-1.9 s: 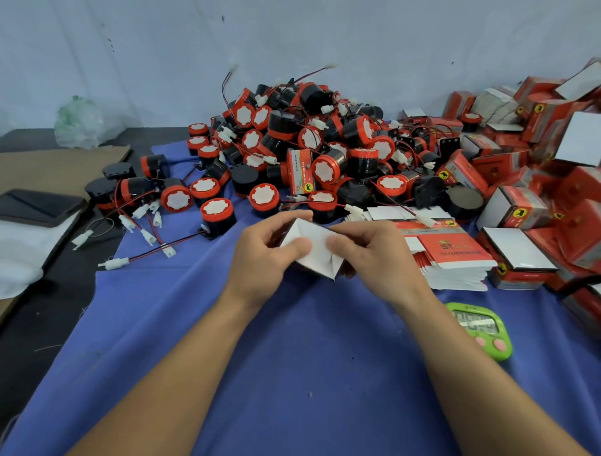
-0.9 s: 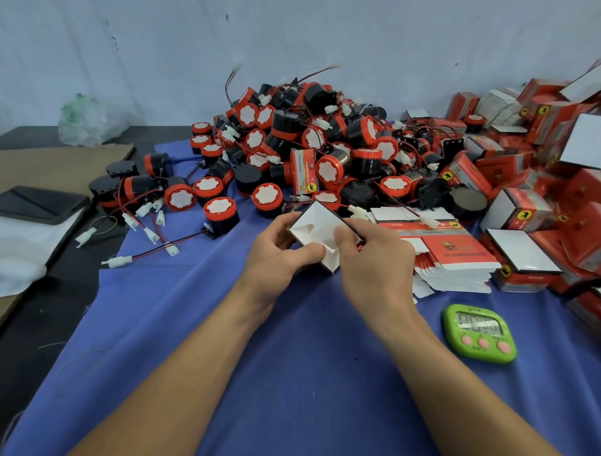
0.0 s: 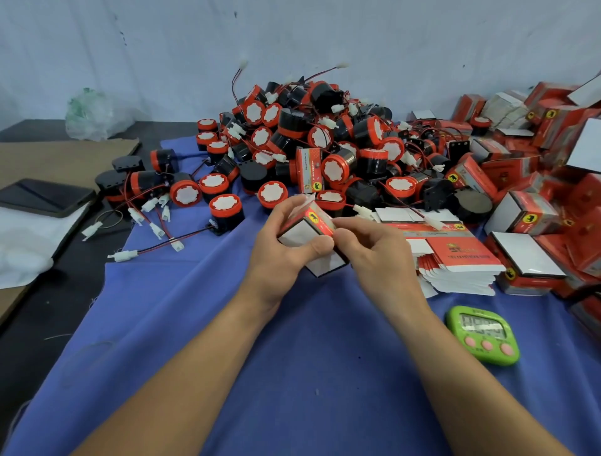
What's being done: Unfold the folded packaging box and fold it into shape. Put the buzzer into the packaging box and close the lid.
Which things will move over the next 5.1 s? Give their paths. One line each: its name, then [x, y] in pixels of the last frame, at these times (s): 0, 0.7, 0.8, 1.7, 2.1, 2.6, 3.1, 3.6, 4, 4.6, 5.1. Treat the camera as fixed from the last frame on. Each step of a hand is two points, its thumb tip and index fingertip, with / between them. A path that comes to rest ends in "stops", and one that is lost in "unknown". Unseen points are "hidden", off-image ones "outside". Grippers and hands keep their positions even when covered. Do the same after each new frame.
red and white packaging box: [313, 240] [330, 236] [330, 235] [324, 234] [323, 240] [323, 235] [323, 240] [326, 241] [325, 242] [323, 235] [337, 244]
red and black wired buzzer: [336, 167] [336, 167] [336, 167] [356, 206] [350, 212] [320, 234] [325, 239] [326, 239] [320, 233] [319, 245] [325, 249]
left hand: [330, 240]/[309, 201] [325, 269]/[315, 232] [324, 270]/[315, 233] [324, 271]/[311, 235] [324, 271]/[313, 235] [327, 269]/[310, 235] [329, 273]/[315, 235] [329, 276]/[321, 238] [331, 275]/[318, 236] [332, 271]/[318, 229] [329, 278]/[324, 237]
right hand: [338, 231]/[325, 226] [381, 206]/[367, 187] [387, 191]/[378, 171] [368, 212]/[369, 200] [354, 233]/[353, 216] [313, 228]/[343, 259] [339, 212]/[347, 220] [356, 229]/[349, 237] [357, 237]/[349, 245] [343, 252]/[337, 251] [408, 192]/[399, 188]

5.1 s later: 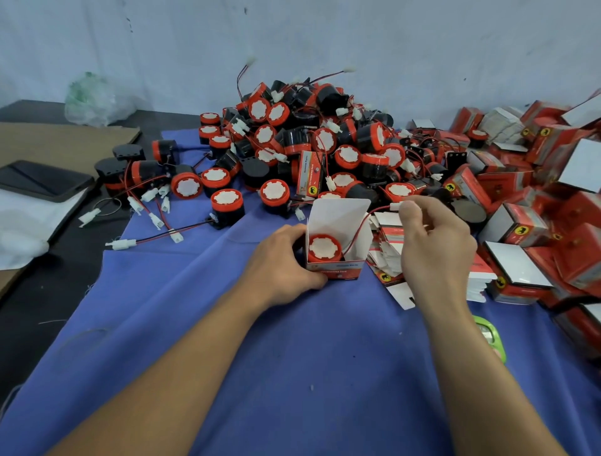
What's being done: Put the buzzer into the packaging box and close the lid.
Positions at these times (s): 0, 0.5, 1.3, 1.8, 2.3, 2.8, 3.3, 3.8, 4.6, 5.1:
left hand: [327, 278]/[324, 237] [330, 277]/[323, 236] [331, 276]/[321, 243] [328, 277]/[322, 237] [328, 278]/[323, 237] [327, 279]/[325, 235] [325, 280]/[325, 239] [324, 284]/[330, 237] [312, 240]/[334, 227] [321, 250]/[331, 230]
right hand: [409, 198]/[401, 194] [356, 233]/[350, 245] [341, 234]/[326, 237] [357, 225]/[354, 228] [359, 239]/[355, 253] [350, 232]/[354, 243] [365, 242]/[360, 215] [358, 239]/[361, 244] [357, 243]/[360, 249] [378, 213]/[348, 220]

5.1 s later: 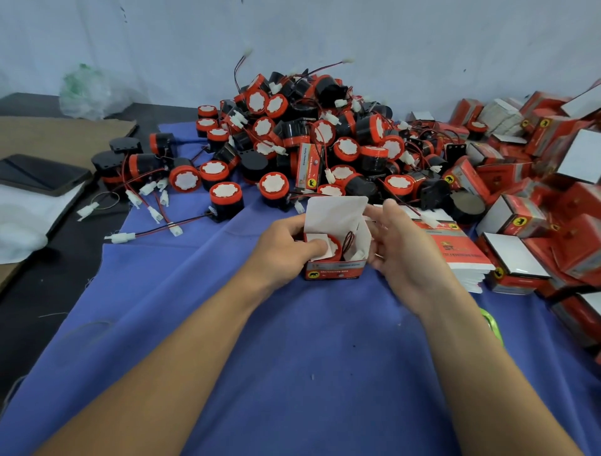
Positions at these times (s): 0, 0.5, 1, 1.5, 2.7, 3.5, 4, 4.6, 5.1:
red and white packaging box: [335, 244] [334, 246] [333, 238] [323, 240] [321, 260] [323, 258] [321, 258] [326, 260] [323, 263]
red and black wired buzzer: [329, 248] [332, 250] [324, 243] [315, 243] hidden hidden hidden hidden hidden
left hand: [321, 242]/[331, 223] [320, 243]/[332, 223] [347, 253]/[329, 199] [333, 241]/[307, 207] [312, 273]/[328, 239] [325, 265]/[324, 224] [312, 285]/[319, 214] [321, 263]/[325, 230] [314, 257]/[329, 232]
right hand: [378, 204]/[348, 212] [338, 240]/[337, 222] [339, 232]/[331, 240] [344, 241]/[324, 240] [332, 279]/[321, 248] [326, 271]/[326, 229] [331, 255]/[326, 231] [330, 281]/[326, 235] [333, 256]/[328, 232]

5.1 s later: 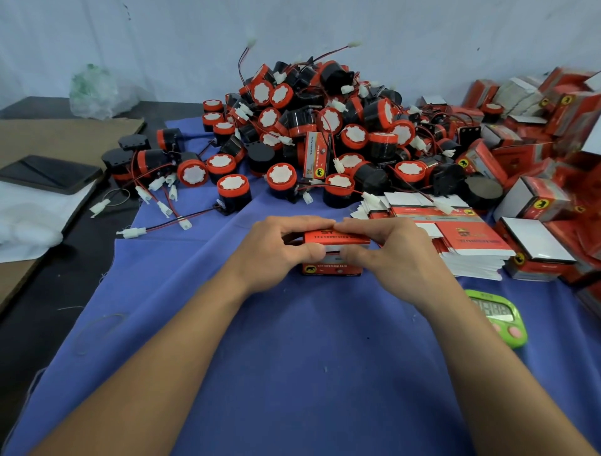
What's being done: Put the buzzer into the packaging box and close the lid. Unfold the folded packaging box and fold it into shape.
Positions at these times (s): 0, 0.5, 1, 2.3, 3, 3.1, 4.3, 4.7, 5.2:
red and white packaging box: hidden hidden hidden hidden hidden hidden hidden [447, 225] [348, 246]
left hand: [323, 247]/[337, 221] [323, 243]/[333, 222] [320, 241]/[333, 223] [321, 244]/[330, 233] [311, 253]/[329, 238] [312, 260]/[331, 248] [328, 233]/[324, 201] [331, 239]/[336, 214] [295, 214]/[312, 209]
right hand: [342, 245]/[337, 221] [350, 256]/[336, 223] [349, 257]/[335, 225] [353, 240]/[344, 226] [354, 241]/[344, 228] [354, 242]/[343, 229] [419, 199]/[435, 171] [409, 227]/[403, 231] [397, 206]/[379, 224]

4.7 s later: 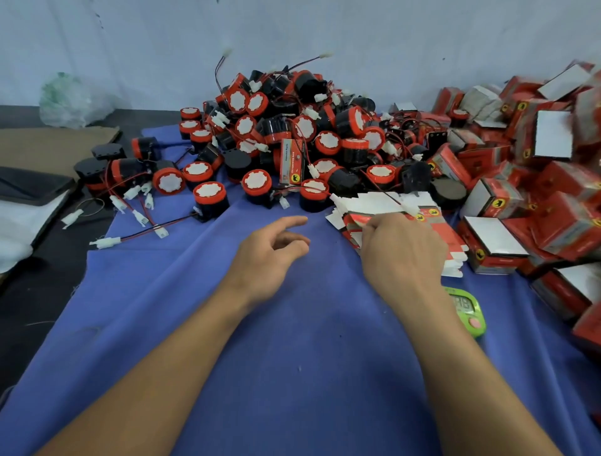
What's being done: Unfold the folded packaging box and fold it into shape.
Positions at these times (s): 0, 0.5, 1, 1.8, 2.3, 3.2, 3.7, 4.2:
red and white packaging box: [413, 226] [321, 248] [314, 248] [304, 206] [315, 201] [312, 231] [313, 239] [319, 241]
left hand: [305, 242]/[310, 218] [269, 219]/[287, 214] [283, 228]/[298, 226] [273, 216]/[291, 217] [255, 202]/[268, 226] [291, 223]/[295, 208] [294, 229]/[311, 206] [295, 210]/[316, 223]
right hand: [379, 228]/[374, 232] [365, 209]/[349, 226] [350, 210]/[348, 200] [293, 261]/[281, 222] [332, 216]/[342, 202] [344, 214]/[335, 203] [323, 230]/[304, 214] [331, 223]/[314, 211]

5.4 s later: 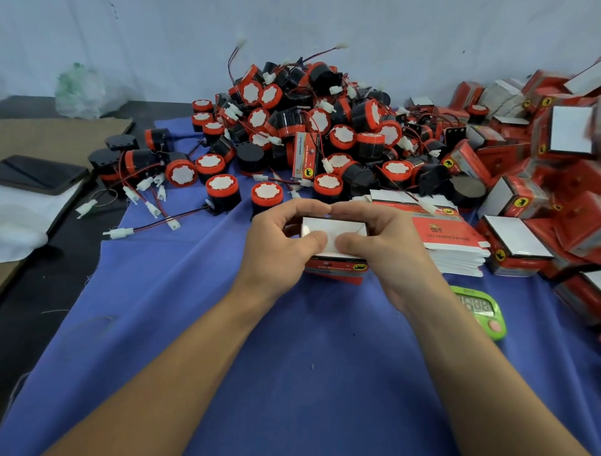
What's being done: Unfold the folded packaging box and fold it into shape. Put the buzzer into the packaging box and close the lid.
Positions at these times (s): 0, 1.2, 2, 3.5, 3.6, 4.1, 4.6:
red and white packaging box: [334, 248] [312, 220] [225, 188] [312, 220] [313, 219] [310, 229] [316, 240]
red and black wired buzzer: [267, 196] [267, 196] [267, 194] [293, 243] [294, 243] [292, 241] [302, 244]
left hand: [323, 231]/[330, 206] [335, 253]/[321, 196] [227, 228]/[217, 190] [294, 269]/[309, 237] [289, 271]/[311, 238] [300, 256]/[318, 229] [312, 247]/[314, 230]
right hand: [340, 244]/[328, 212] [332, 242]/[316, 231] [252, 217]/[274, 178] [315, 264]/[295, 237] [310, 257]/[301, 242] [316, 268]/[294, 250] [368, 204]/[364, 201]

